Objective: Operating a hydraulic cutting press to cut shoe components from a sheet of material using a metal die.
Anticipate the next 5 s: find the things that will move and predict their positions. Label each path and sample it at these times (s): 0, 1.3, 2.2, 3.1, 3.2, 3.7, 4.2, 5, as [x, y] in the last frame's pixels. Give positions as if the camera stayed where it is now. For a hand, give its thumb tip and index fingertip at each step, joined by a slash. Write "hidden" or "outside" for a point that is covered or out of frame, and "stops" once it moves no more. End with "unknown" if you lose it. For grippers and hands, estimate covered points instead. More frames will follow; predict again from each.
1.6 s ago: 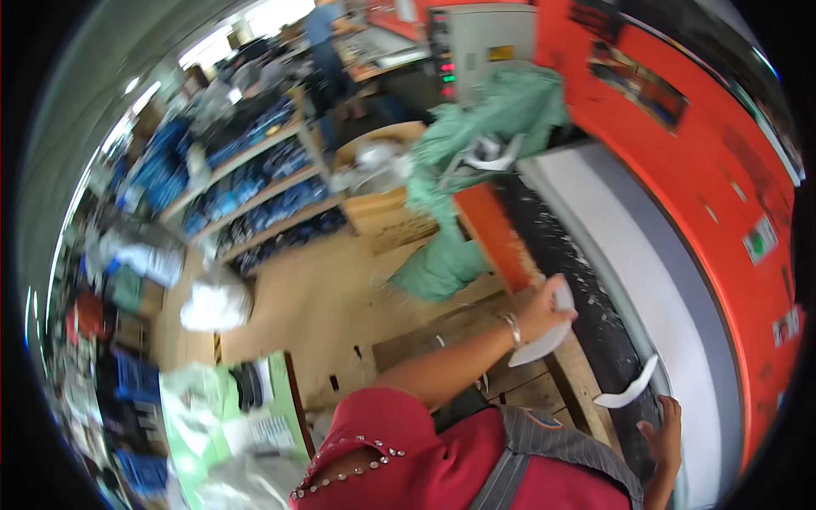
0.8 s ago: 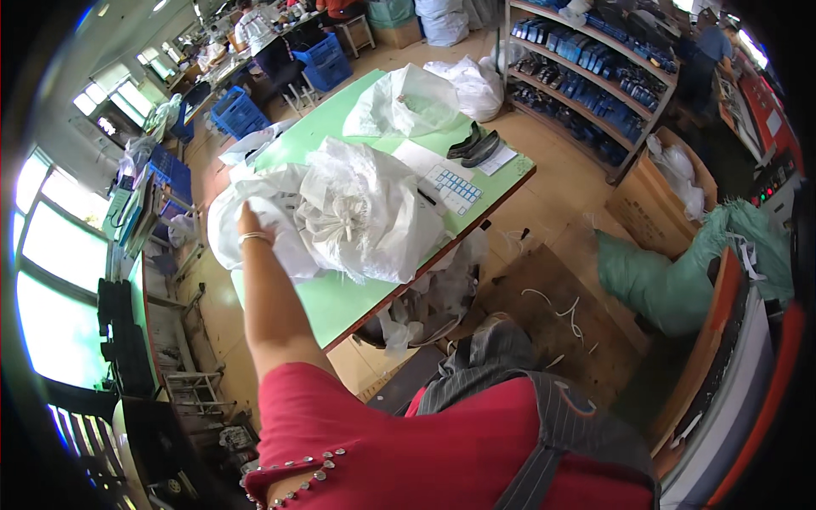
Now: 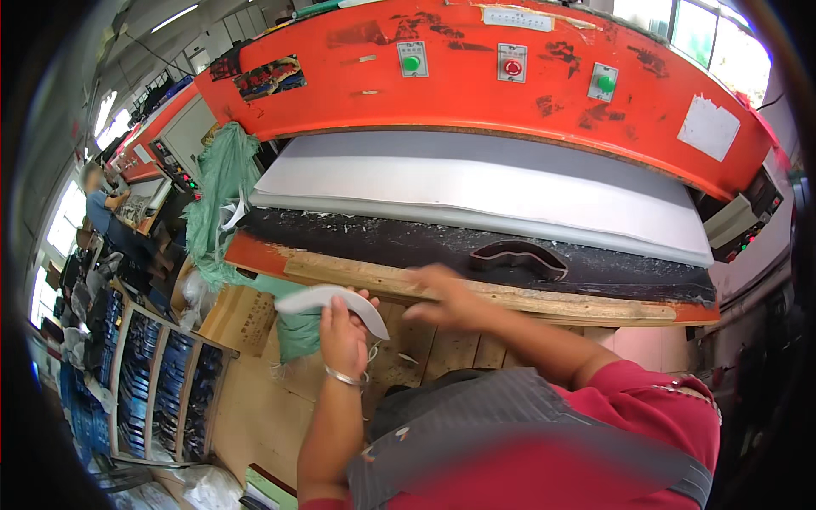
curved metal cutting die: [518, 256] [278, 172] [269, 177] [273, 179] [267, 178] stops
single curved white cut piece: [335, 298] [266, 231] [256, 220] stops
left hand: [332, 298]/[348, 290] [287, 239]/[285, 243] [259, 215]/[260, 208] [260, 212]/[259, 210] [254, 212]/[252, 208] [297, 201]/[301, 198] [431, 116]/[429, 128] [344, 265]/[343, 271]
right hand: [412, 315]/[404, 275] [282, 175]/[301, 175] [272, 210]/[285, 191] [266, 208]/[281, 189] [265, 202]/[277, 179] [434, 103]/[452, 86] [597, 80]/[611, 80] [617, 96]/[649, 105]

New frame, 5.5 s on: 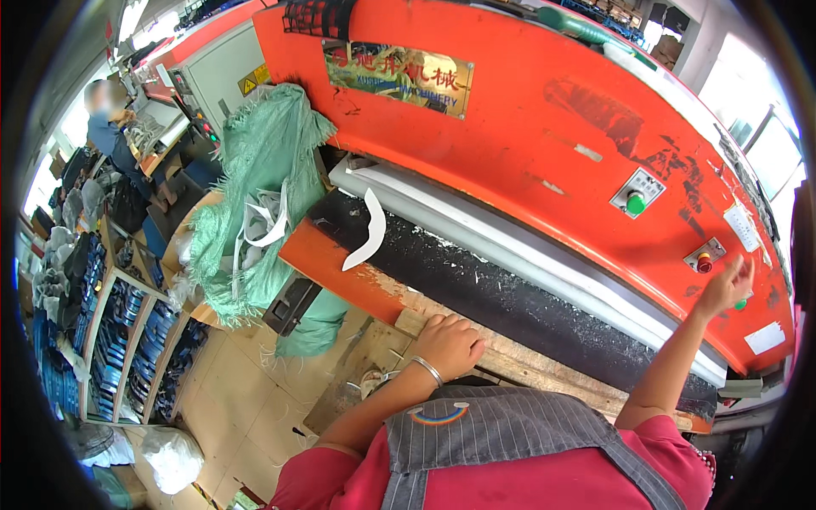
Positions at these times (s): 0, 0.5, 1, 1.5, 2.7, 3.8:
curved metal cutting die: [383, 161] [383, 161] [390, 214] [372, 208] hidden [369, 188]
left hand: [482, 344]/[472, 344] [394, 363]/[397, 356] [340, 261]/[335, 229] [338, 258]/[336, 234] [651, 238]/[634, 242] [392, 309]/[382, 292]
right hand: [737, 256]/[744, 259] [383, 188]/[402, 190] [393, 219]/[403, 208] [386, 217]/[394, 204] [757, 285]/[750, 305] [391, 199]/[429, 193]

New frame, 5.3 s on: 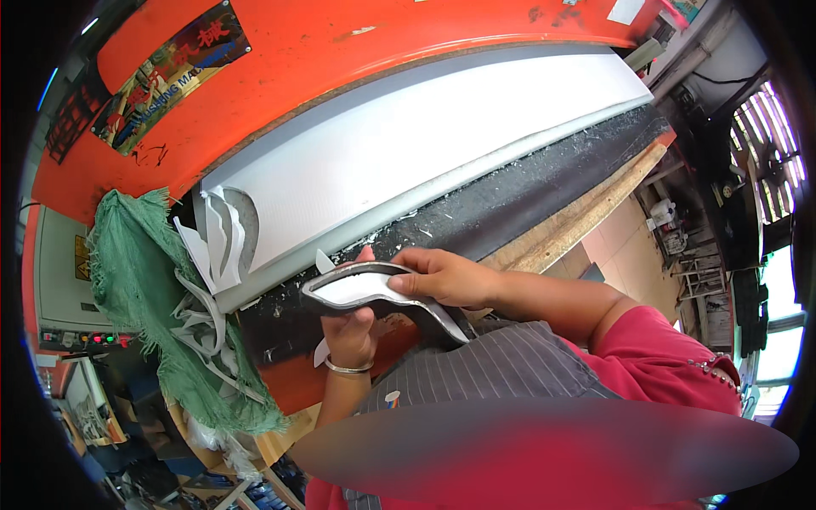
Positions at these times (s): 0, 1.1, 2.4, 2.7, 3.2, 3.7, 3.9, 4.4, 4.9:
curved metal cutting die: [383, 291] [365, 308] [460, 241] [463, 235] [459, 219] [274, 188] [279, 189] [266, 194] [249, 184]
stack of curved white cut pieces: [363, 289] [374, 313] [320, 311] [331, 292] [365, 281] [371, 311] stops
left hand: [367, 314]/[349, 260] [342, 324]/[336, 289] [342, 310]/[321, 292] [345, 299]/[322, 293] [381, 308]/[340, 271] [289, 258]/[261, 245] [290, 252]/[266, 240] [288, 247]/[268, 235] [266, 203]/[238, 193]
right hand: [391, 279]/[384, 283] [387, 321]/[387, 302] [464, 238]/[459, 229] [474, 221]/[470, 202] [465, 210]/[475, 204] [287, 177]/[298, 168] [287, 178]/[293, 165] [282, 177]/[287, 164] [393, 102]/[387, 93]

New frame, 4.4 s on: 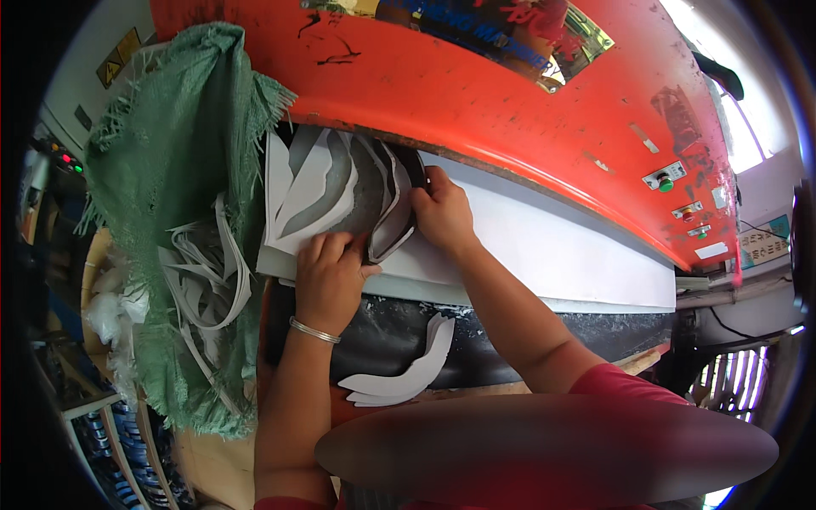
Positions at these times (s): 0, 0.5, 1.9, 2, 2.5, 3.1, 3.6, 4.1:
curved metal cutting die: [399, 201] [386, 171] [386, 171] [386, 171] [418, 210] [414, 197] [443, 165] hidden
left hand: [377, 271]/[362, 240] [388, 207]/[366, 168] [505, 363]/[493, 360] [505, 379]/[494, 370] [397, 293]/[373, 256] [387, 270]/[366, 246] [637, 242]/[626, 230] [566, 276]/[548, 278]
right hand: [416, 191]/[423, 177] [557, 219]/[552, 202] [460, 200]/[453, 192] [427, 180]/[430, 176] [432, 221]/[431, 195] [427, 199]/[434, 173] [706, 230]/[709, 235] [704, 222]/[702, 220]

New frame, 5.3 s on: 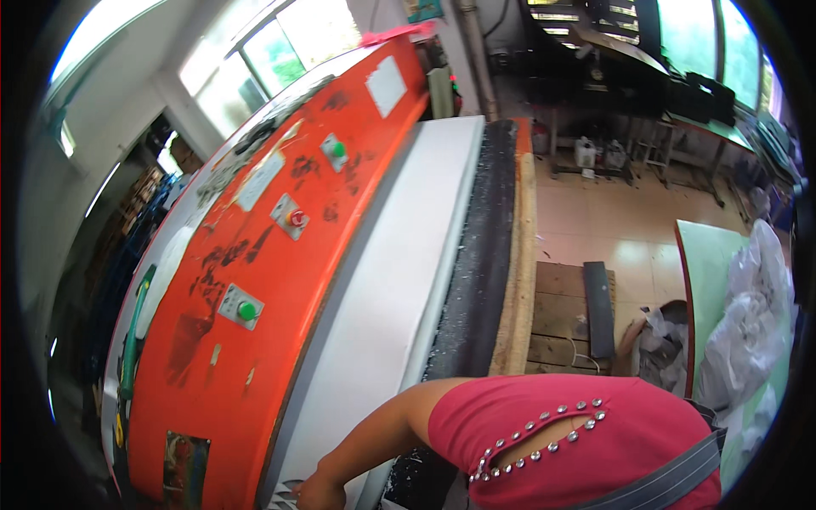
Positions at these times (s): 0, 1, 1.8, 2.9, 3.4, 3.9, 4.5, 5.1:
curved metal cutting die: [292, 492] outside [310, 493] [285, 486] hidden hidden [306, 483] [309, 470]
stack of curved white cut pieces: hidden outside [328, 507] stops
left hand: outside outside outside [316, 451]/[291, 446] [288, 302]/[293, 317] [399, 429]/[402, 435] [387, 490]/[368, 496] [361, 486]/[352, 491]
right hand: outside [414, 498]/[388, 506] [347, 477]/[334, 483] [314, 336]/[291, 308] [331, 133]/[346, 127] [278, 303]/[272, 300] [308, 469]/[302, 453] [316, 451]/[302, 440]

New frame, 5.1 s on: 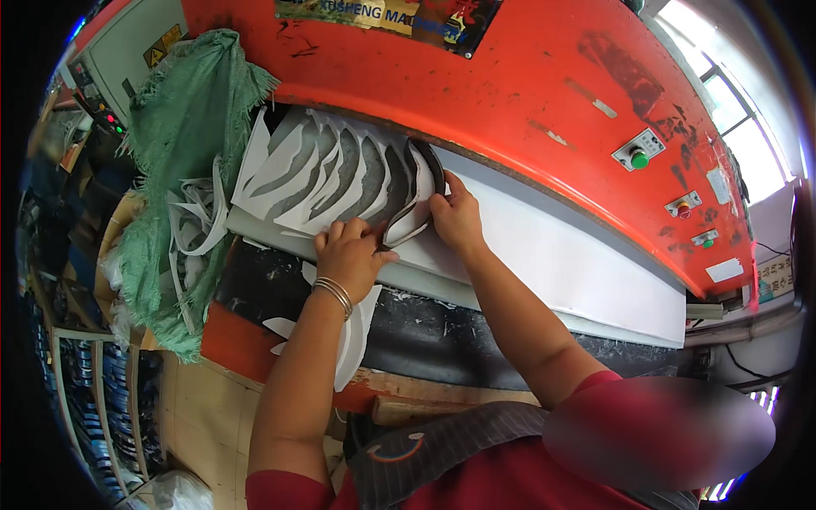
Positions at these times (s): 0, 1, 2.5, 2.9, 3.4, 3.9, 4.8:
curved metal cutting die: [420, 193] hidden [443, 386] [453, 393] [542, 308] [435, 206] [437, 196]
stack of curved white cut pieces: hidden hidden hidden [419, 356] [401, 317] [414, 353] [414, 353]
left hand: [394, 256]/[376, 239] [622, 190]/[600, 194] [447, 400]/[401, 314] [454, 407]/[435, 354] [411, 383]/[398, 386] [406, 296]/[391, 264] [404, 253]/[388, 229]
right hand: [437, 197]/[442, 174] [709, 229]/[707, 236] [478, 391]/[436, 360] [460, 389]/[457, 341] [517, 302]/[521, 254] [444, 245]/[440, 230] [449, 233]/[455, 196]

